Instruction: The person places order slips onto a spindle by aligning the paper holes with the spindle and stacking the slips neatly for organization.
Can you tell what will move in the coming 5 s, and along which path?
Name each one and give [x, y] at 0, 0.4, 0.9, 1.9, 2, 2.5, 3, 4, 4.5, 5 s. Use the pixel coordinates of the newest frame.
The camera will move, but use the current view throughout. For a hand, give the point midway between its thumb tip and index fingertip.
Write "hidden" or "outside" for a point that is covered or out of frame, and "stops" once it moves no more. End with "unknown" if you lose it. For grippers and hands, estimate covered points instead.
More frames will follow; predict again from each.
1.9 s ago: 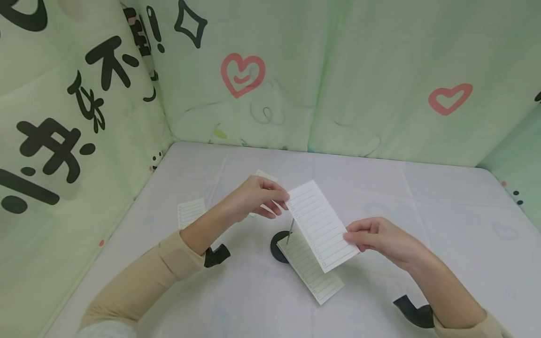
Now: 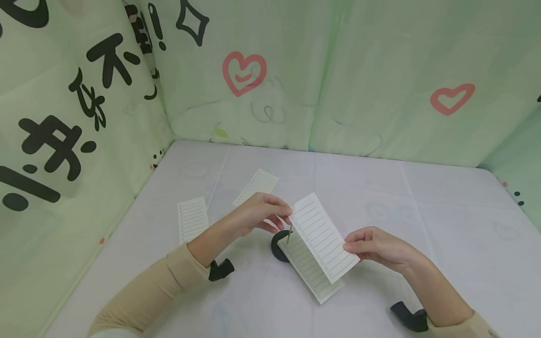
white lined order slip: [323, 238] [318, 246] [314, 254] [312, 260] [313, 260] [312, 263] stops
left hand: [299, 213] [294, 226] [292, 236] [290, 241] [290, 241] [289, 236] [267, 182] [270, 170] stops
right hand: [348, 248] [346, 254] [344, 260] [340, 268] stops

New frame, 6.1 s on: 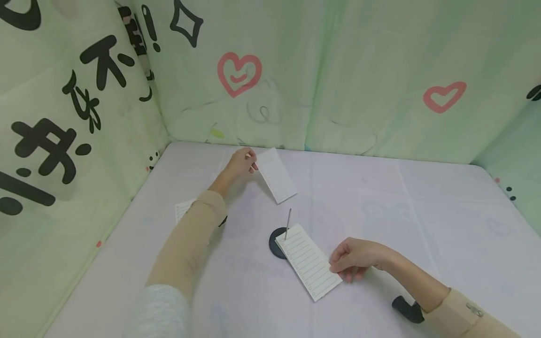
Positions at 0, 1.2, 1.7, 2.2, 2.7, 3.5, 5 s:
white lined order slip: [276, 176] [315, 185] [322, 208] [323, 228] [321, 232] [319, 234] [310, 255]
left hand: [264, 159] [286, 170] [293, 186] [294, 205] [295, 208] [294, 210] [288, 233]
right hand: [338, 269] [349, 206] [345, 216] [348, 236] [346, 241] [341, 241] [335, 262]

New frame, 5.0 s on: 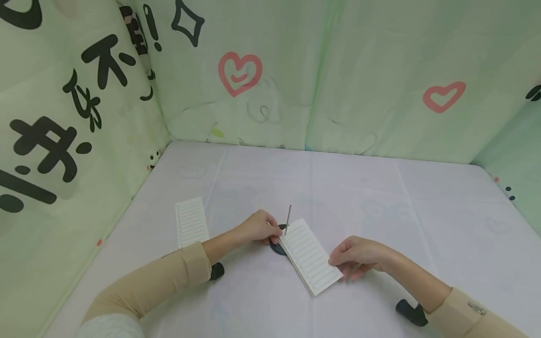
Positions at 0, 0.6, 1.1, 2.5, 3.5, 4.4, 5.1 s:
left hand: [288, 233] [287, 235] [286, 235] [200, 202] [200, 204] [202, 203] [198, 199]

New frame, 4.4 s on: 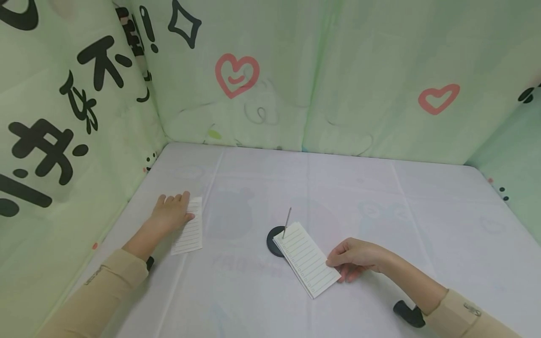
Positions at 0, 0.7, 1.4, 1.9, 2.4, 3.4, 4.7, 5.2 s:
white lined order slip: [188, 227] [188, 227] [198, 222] [238, 196] [269, 181] [307, 201] [321, 226] [320, 229]
left hand: [200, 205] [196, 200] [202, 196] [221, 185] [249, 173] [286, 182] [292, 206] [293, 210]
right hand: [332, 264] [333, 264] [333, 264] [332, 263] [338, 242] [336, 205] [351, 237] [350, 240]

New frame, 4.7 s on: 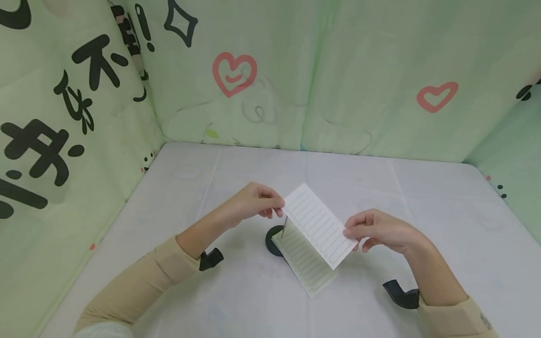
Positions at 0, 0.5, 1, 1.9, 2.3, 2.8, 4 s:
white lined order slip: [319, 225] [318, 229] [318, 228] [311, 242] [308, 252] [308, 256] [307, 257]
left hand: [291, 206] [292, 210] [292, 208] [288, 222] [285, 232] [284, 237] [284, 238]
right hand: [349, 236] [348, 240] [347, 239] [340, 253] [337, 262] [337, 265] [337, 268]

